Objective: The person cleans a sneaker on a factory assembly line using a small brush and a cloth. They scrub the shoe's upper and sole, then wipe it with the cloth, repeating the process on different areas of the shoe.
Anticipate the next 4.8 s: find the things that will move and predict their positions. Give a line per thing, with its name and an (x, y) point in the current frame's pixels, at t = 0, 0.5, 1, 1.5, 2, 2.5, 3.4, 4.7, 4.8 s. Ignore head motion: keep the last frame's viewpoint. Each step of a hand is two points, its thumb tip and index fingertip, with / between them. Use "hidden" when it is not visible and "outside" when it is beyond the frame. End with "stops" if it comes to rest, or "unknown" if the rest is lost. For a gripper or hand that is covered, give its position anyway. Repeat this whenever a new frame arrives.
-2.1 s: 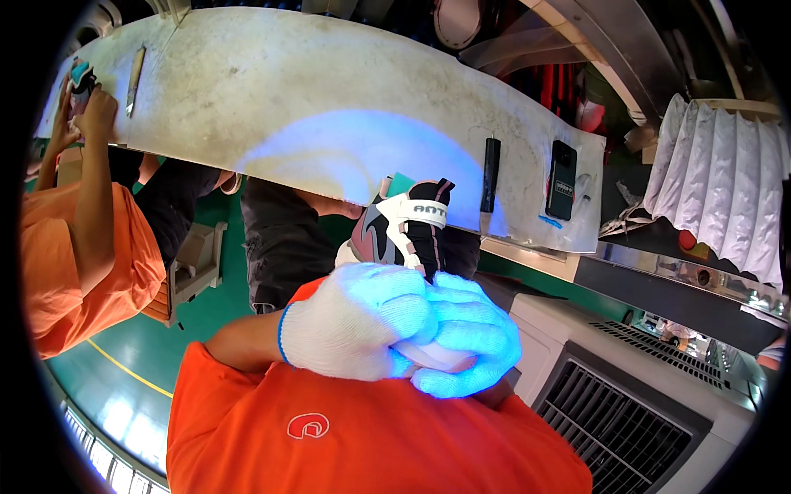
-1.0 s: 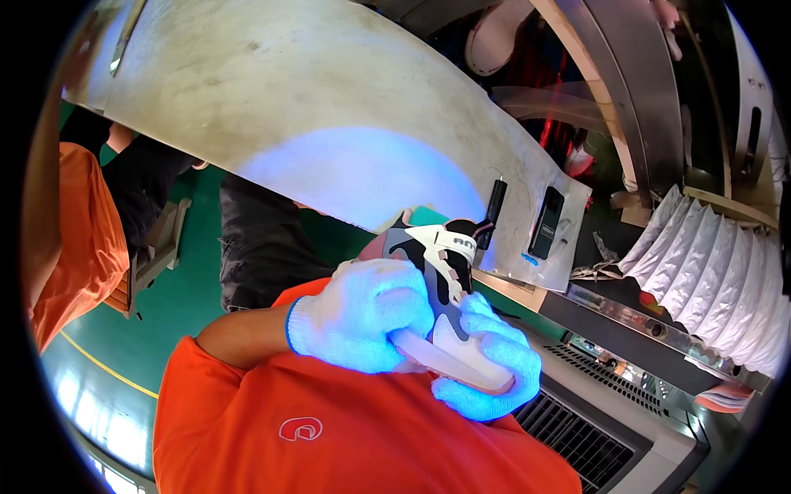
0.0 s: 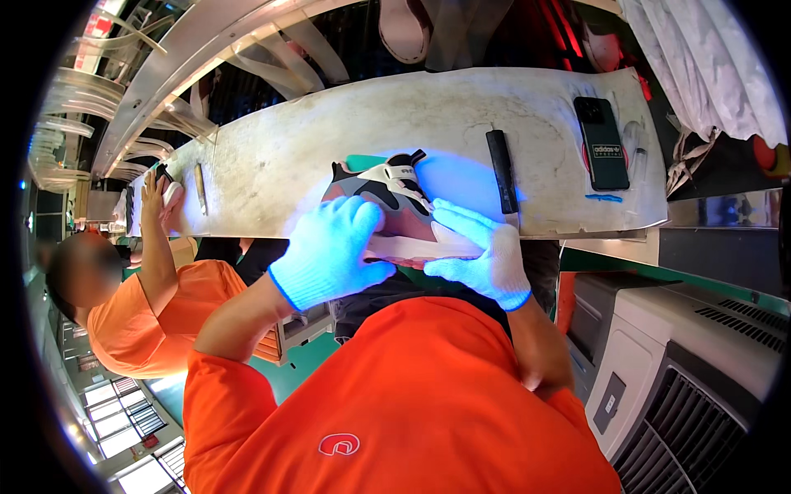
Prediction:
pink, grey and white sneaker: (389, 216) (395, 213) (400, 206) (385, 211) (395, 176) (389, 173) (406, 218) (449, 230) (460, 222)
left hand: (384, 267)/(372, 229) (397, 259)/(381, 233) (412, 249)/(398, 201) (337, 196)/(333, 165) (338, 240)/(343, 151) (358, 218)/(357, 130) (385, 265)/(371, 178) (407, 274)/(396, 189) (418, 269)/(408, 193)
right hand: (427, 270)/(439, 213) (424, 269)/(440, 210) (421, 250)/(441, 214) (437, 203)/(457, 169) (447, 116)/(407, 129) (413, 204)/(436, 70) (435, 317)/(442, 122) (503, 283)/(477, 148) (523, 277)/(493, 142)

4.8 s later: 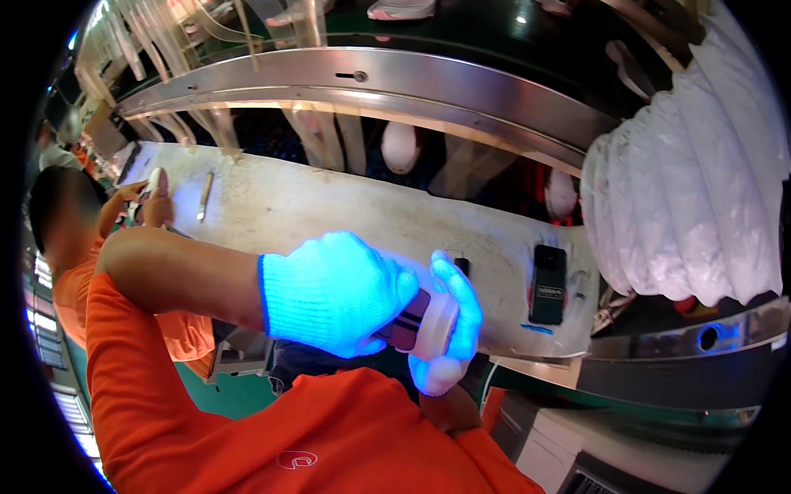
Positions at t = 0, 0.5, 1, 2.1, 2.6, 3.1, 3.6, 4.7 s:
pink, grey and white sneaker: (418, 321) (430, 330) (394, 352) (310, 288) (304, 284) (295, 284) (293, 293) (327, 284)
black-handled knife tool: (462, 272) (462, 272) (462, 272) (410, 297) (357, 268) (332, 270) (334, 286) hidden
left hand: (377, 344)/(388, 290) (398, 349)/(419, 300) (383, 404)/(375, 359) (282, 333)/(268, 240) (288, 332)/(278, 249) (297, 335)/(278, 256) (303, 342)/(285, 277) (311, 332)/(284, 251)
right hand: (451, 367)/(458, 274) (446, 336)/(463, 292) (443, 375)/(448, 334) (404, 268)/(398, 272) (397, 218)/(364, 232) (392, 221)/(351, 236) (401, 226)/(364, 241) (340, 315)/(356, 259)

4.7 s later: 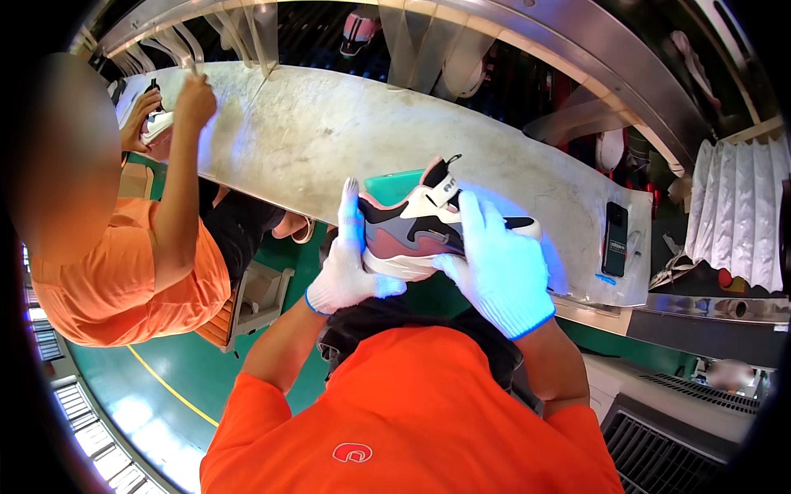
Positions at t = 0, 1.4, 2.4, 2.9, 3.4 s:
pink, grey and white sneaker: (426, 228) (452, 220) (460, 233) (470, 219) (468, 223)
black-handled knife tool: hidden (533, 221) (534, 238) (550, 217) (531, 210)
left hand: (409, 289)/(352, 185) (383, 235)/(393, 192) (439, 271)/(435, 180) (449, 257)/(488, 175) (445, 265)/(488, 182)
right hand: (441, 266)/(469, 199) (501, 197)/(506, 205) (502, 219)/(507, 218) (580, 170)/(561, 173) (585, 176)/(550, 170)

